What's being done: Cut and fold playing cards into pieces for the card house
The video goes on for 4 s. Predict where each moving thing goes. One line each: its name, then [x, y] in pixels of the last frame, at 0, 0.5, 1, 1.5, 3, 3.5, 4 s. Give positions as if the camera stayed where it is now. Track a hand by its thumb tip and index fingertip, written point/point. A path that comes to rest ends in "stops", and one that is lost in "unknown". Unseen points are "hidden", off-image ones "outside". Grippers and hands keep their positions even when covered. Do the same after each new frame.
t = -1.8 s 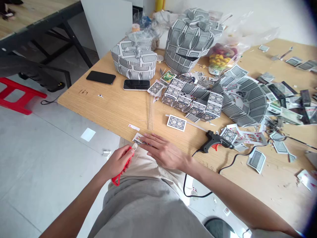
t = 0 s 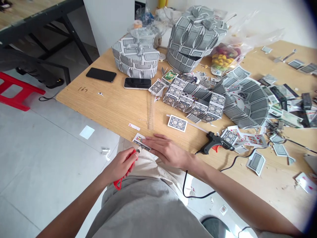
red utility knife: [127, 169] [128, 169] [130, 172] [132, 171] [127, 172] [119, 158] [114, 155]
narrow black-patterned card strip: [142, 146] [142, 146] [142, 146] [142, 146] [142, 146] [139, 149] [132, 149]
left hand: [140, 152]/[134, 162] [140, 153]/[134, 163] [142, 155]/[137, 165] [144, 156]/[139, 166] [140, 159]/[134, 167] [131, 150]/[128, 150] [127, 148]/[119, 153]

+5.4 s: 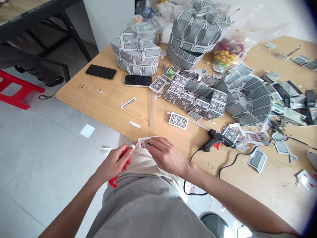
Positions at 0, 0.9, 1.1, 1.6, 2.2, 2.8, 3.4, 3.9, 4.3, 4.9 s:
right hand: [151, 151]/[144, 149] [148, 151]/[142, 143] [148, 150]/[142, 142] [149, 150]/[142, 143] [149, 150]/[141, 143] [149, 150]/[140, 143] [148, 153]/[140, 136] [146, 155]/[140, 136] [145, 155]/[140, 138] [148, 149]/[141, 135]

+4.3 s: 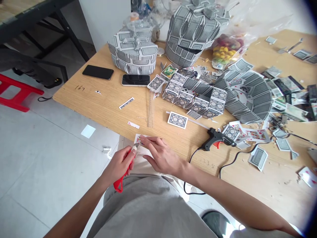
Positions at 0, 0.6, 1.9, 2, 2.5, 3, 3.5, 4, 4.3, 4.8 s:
right hand: [144, 156]/[139, 139] [147, 150]/[140, 136] [143, 157]/[140, 135] [143, 157]/[140, 135] [143, 157]/[140, 135] [142, 158]/[140, 135] [152, 149]/[142, 145] stops

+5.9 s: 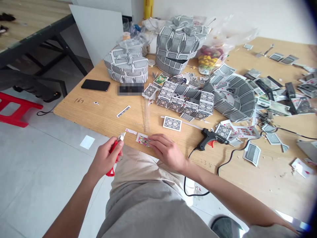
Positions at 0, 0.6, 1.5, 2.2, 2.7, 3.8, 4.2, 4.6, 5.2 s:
red utility knife: [116, 155] [123, 114] [119, 117] stops
trimmed queen playing card: [145, 140] [150, 139] [161, 142] [159, 140] [158, 138] [162, 128] [166, 128] stops
whole playing card: [172, 123] [172, 123] [172, 123] [172, 123] [172, 123] [170, 128] stops
left hand: [123, 141]/[119, 151] [130, 116]/[126, 112] [163, 135]/[156, 137] [161, 132]/[154, 134] [159, 130]/[154, 133] [169, 130]/[160, 121] [169, 128]/[163, 130] [165, 125]/[161, 132] [164, 125]/[159, 133]
right hand: [152, 146]/[146, 145] [165, 143]/[162, 140] [167, 143]/[165, 148] [168, 138]/[166, 136] [177, 139]/[175, 137] [176, 127]/[172, 127] [175, 129]/[171, 128] stops

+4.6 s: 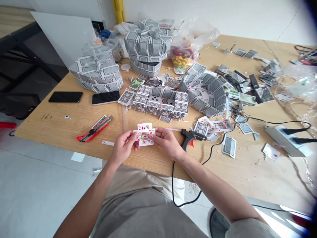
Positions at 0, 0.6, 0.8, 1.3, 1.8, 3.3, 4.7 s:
trimmed queen playing card: [145, 135] [144, 136] [144, 136] [144, 137] [144, 140] [144, 141] [143, 142]
whole playing card: [146, 134] [145, 135] [145, 135] [145, 137] [145, 139] [144, 141] [143, 144]

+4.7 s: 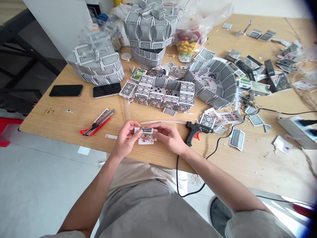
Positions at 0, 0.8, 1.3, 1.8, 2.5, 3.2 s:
trimmed queen playing card: [146, 136] [148, 140] [148, 140] [144, 139] [215, 38] [206, 59]
whole playing card: [146, 137] [146, 141] [146, 141] [143, 140] [208, 39] [198, 58]
left hand: [143, 130]/[139, 128] [144, 129]/[140, 132] [144, 129]/[143, 128] [142, 128]/[139, 138] [217, 18]/[190, 55] [211, 39]/[192, 60]
right hand: [151, 133]/[147, 128] [145, 137]/[147, 136] [145, 136]/[148, 135] [145, 137]/[145, 141] [231, 23]/[217, 58] [208, 55]/[207, 56]

